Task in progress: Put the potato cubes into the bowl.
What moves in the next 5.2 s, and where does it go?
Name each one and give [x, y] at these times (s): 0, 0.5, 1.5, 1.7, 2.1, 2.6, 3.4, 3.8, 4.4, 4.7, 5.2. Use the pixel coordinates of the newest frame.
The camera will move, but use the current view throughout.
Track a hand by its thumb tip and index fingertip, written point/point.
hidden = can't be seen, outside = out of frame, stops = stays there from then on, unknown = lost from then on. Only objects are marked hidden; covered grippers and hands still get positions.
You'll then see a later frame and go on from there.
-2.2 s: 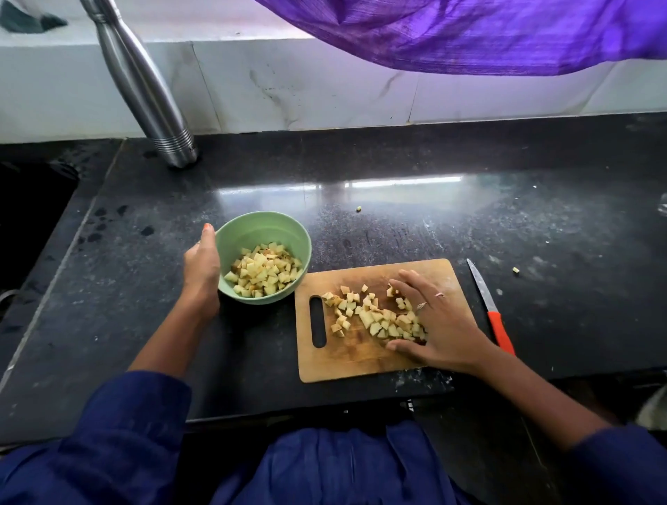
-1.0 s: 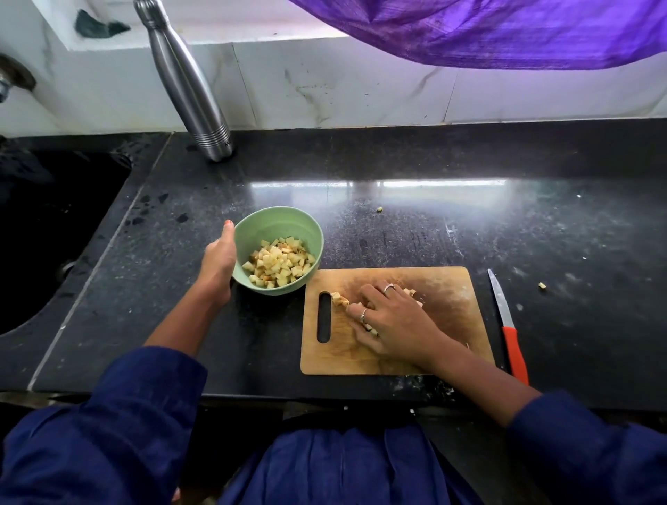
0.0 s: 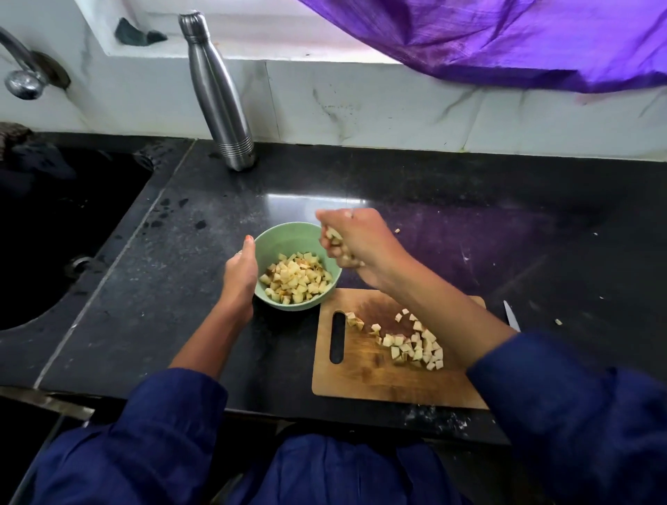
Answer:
handful of potato cubes: [339, 246] [296, 247] hidden hidden hidden hidden hidden hidden hidden hidden hidden
handful of potato cubes: [411, 342] [411, 342] [411, 342] [411, 342] [407, 341] hidden hidden [424, 279] [303, 246] [302, 261] hidden
right hand: [319, 218]/[324, 236] [278, 219]/[280, 235] [293, 192]/[258, 219] [362, 184]/[323, 210] [404, 357]/[404, 297] [355, 337]/[338, 312] [383, 340]/[401, 341] [400, 259]/[411, 294] [287, 223]/[283, 232] [292, 218]/[277, 231] [250, 213]/[266, 244]

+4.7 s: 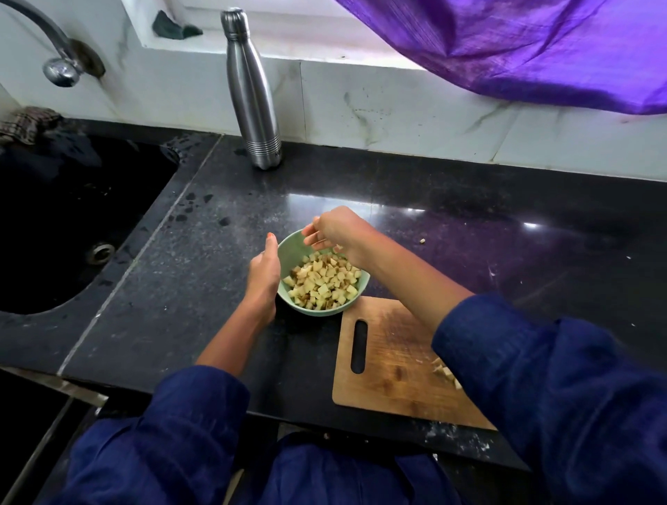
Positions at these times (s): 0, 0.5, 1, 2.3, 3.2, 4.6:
small handful of potato cubes: [446, 372] [446, 372] [446, 372] [446, 380] [361, 248] hidden
few potato cubes: hidden hidden hidden hidden [451, 370] [432, 378]
right hand: [320, 223]/[306, 236] [282, 216]/[293, 247] [444, 279]/[430, 284] [454, 385]/[437, 360] [352, 241]/[344, 243] [423, 378]/[423, 360]

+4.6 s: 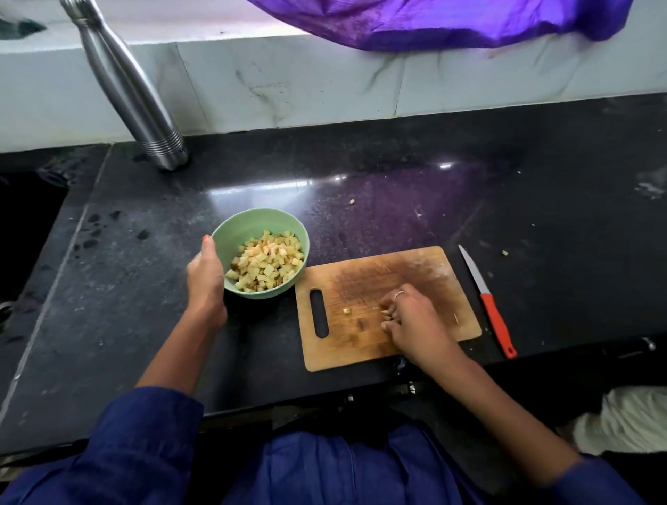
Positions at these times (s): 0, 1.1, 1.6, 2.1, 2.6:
few potato cubes: [389, 314] hidden hidden hidden [268, 240]
right hand: [383, 320]/[379, 305] [356, 310]/[335, 294] [351, 301]/[331, 287] [373, 287]/[371, 282] [281, 235]/[272, 235]

